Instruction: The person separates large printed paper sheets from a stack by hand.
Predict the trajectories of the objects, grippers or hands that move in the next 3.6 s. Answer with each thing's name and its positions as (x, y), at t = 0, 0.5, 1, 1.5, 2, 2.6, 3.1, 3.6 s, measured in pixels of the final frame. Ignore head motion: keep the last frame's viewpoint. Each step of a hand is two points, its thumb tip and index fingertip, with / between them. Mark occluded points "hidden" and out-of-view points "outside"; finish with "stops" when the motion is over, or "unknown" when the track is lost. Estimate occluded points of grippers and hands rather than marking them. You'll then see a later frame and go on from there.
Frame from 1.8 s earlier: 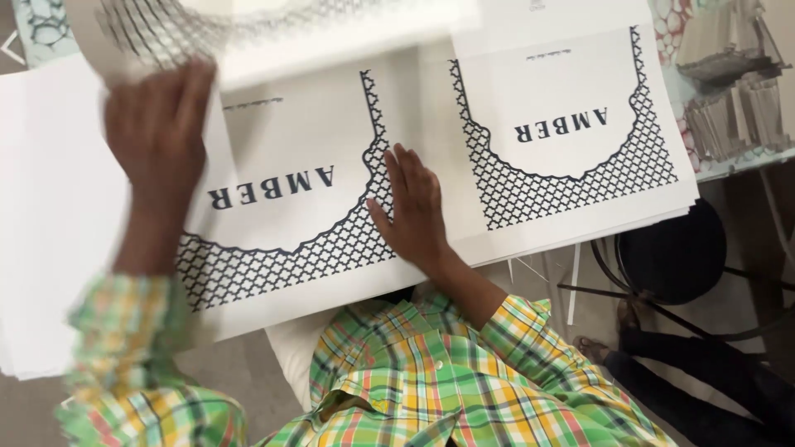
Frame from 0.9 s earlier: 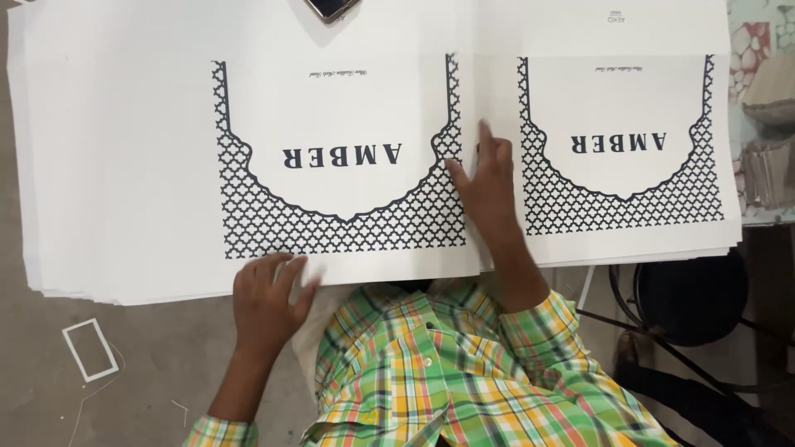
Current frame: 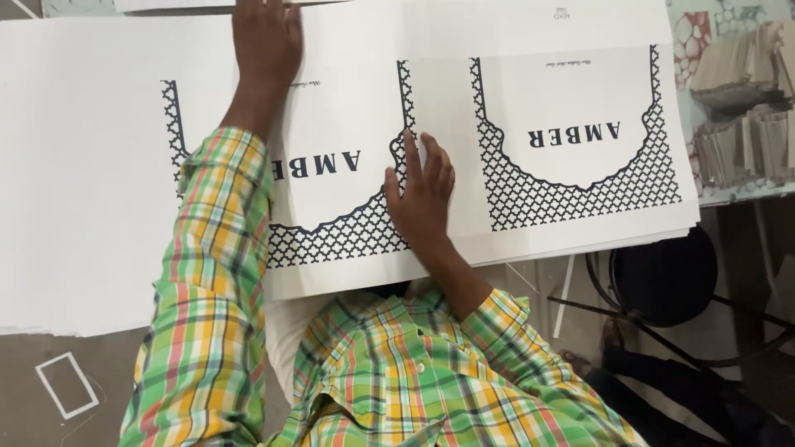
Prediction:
left hand: (299, 10)/(287, 4) outside outside (407, 128)/(415, 101) (416, 59)/(402, 22) (424, 152)/(432, 126) (392, 164)/(392, 152) (404, 148)/(398, 122)
right hand: (391, 174)/(410, 134) (391, 170)/(409, 128) (390, 170)/(408, 127) (383, 177)/(404, 137) (379, 181)/(407, 137) (378, 227)/(415, 178) (453, 189)/(461, 167) (436, 198)/(431, 185)

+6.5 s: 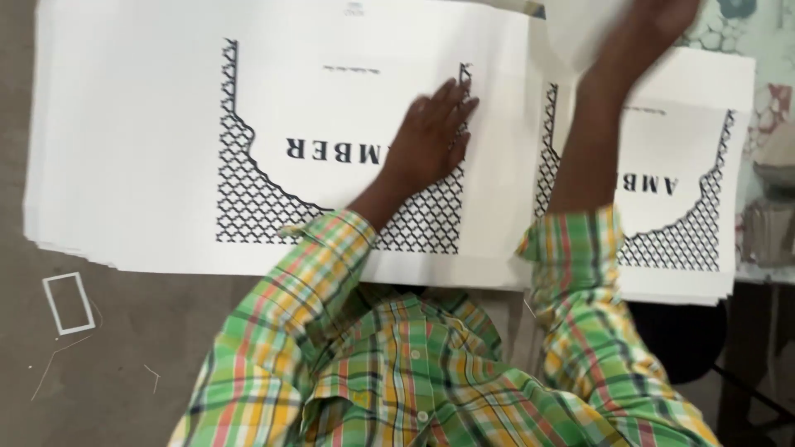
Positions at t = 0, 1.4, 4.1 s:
white AMBER printed sheet: (590, 27) (641, 187) (637, 194)
left hand: (464, 137)/(472, 99) (483, 130)/(484, 89) (475, 130)/(474, 111)
right hand: (665, 3)/outside (537, 294)/(537, 284) (459, 295)/(465, 280)

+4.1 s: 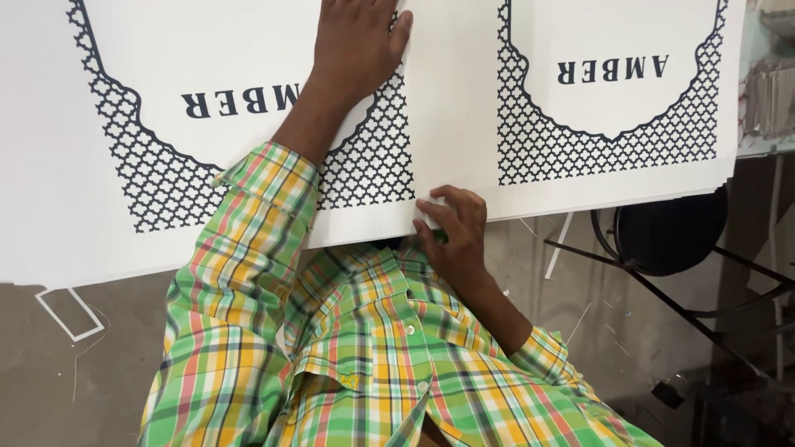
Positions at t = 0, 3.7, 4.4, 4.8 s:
white AMBER printed sheet: hidden hidden (283, 64) (243, 62)
left hand: (403, 19)/outside outside (200, 237)/(197, 219) (382, 114)/(381, 64)
right hand: (418, 221)/(421, 203) (396, 161)/(416, 114) (438, 166)/(453, 133) (386, 168)/(404, 114)

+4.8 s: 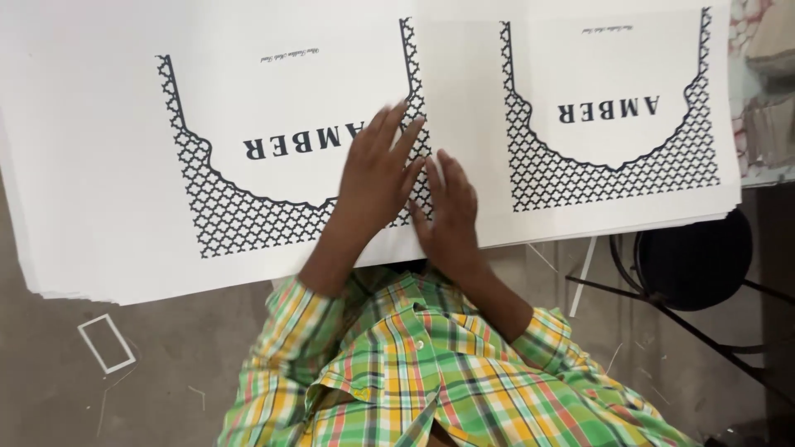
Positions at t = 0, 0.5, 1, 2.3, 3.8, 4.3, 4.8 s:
white AMBER printed sheet: hidden outside outside outside hidden outside (644, 64)
left hand: (414, 160)/(413, 121) (450, 68)/(433, 16) (443, 76)/(429, 21) (418, 52)/(420, 40) (411, 53)/(409, 32) (413, 58)/(411, 37) (418, 66)/(417, 39)
right hand: (417, 206)/(433, 159) (406, 208)/(432, 160) (420, 203)/(429, 168) (423, 196)/(419, 171) unknown

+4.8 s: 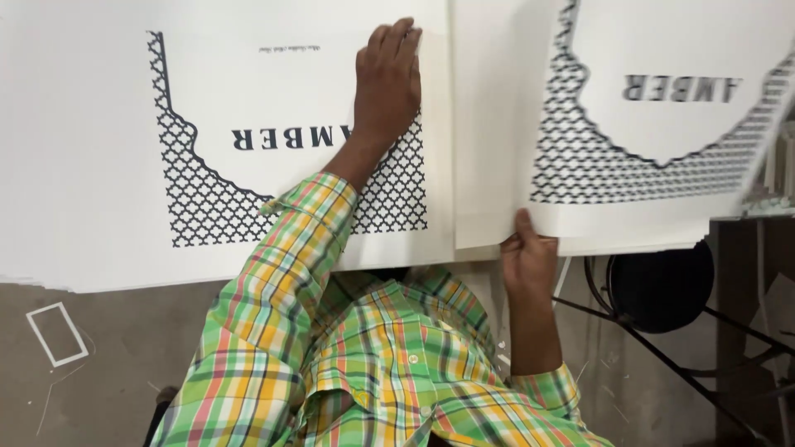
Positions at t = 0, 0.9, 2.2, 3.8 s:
white AMBER printed sheet: (652, 77) (599, 106) (599, 107) (605, 98)
left hand: (415, 60)/(415, 31) (420, 59)/(418, 24) (426, 58)/(421, 52) (419, 62)/(409, 74)
right hand: (527, 212)/(533, 198) (505, 231)/(506, 223) (506, 243)/(497, 245) (439, 240)/(441, 216)

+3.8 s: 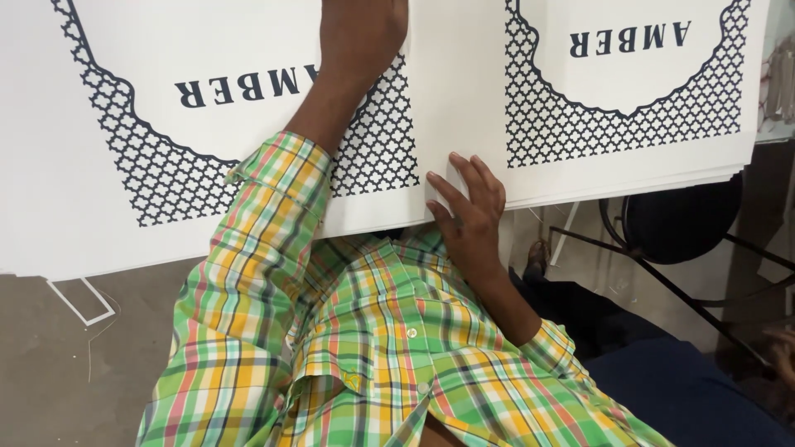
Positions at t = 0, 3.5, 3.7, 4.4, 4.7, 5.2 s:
white AMBER printed sheet: hidden outside (322, 40) (223, 39) (208, 26) (209, 47)
left hand: outside/(391, 7) (83, 14)/outside (201, 188)/(214, 168) (218, 239)/(187, 210) (219, 200)/(203, 178) (379, 122)/(372, 76)
right hand: (429, 205)/(430, 178) (428, 170)/(435, 133) (447, 165)/(456, 132) (399, 67)/(411, 18) (390, 50)/(401, 0) (389, 104)/(397, 51)

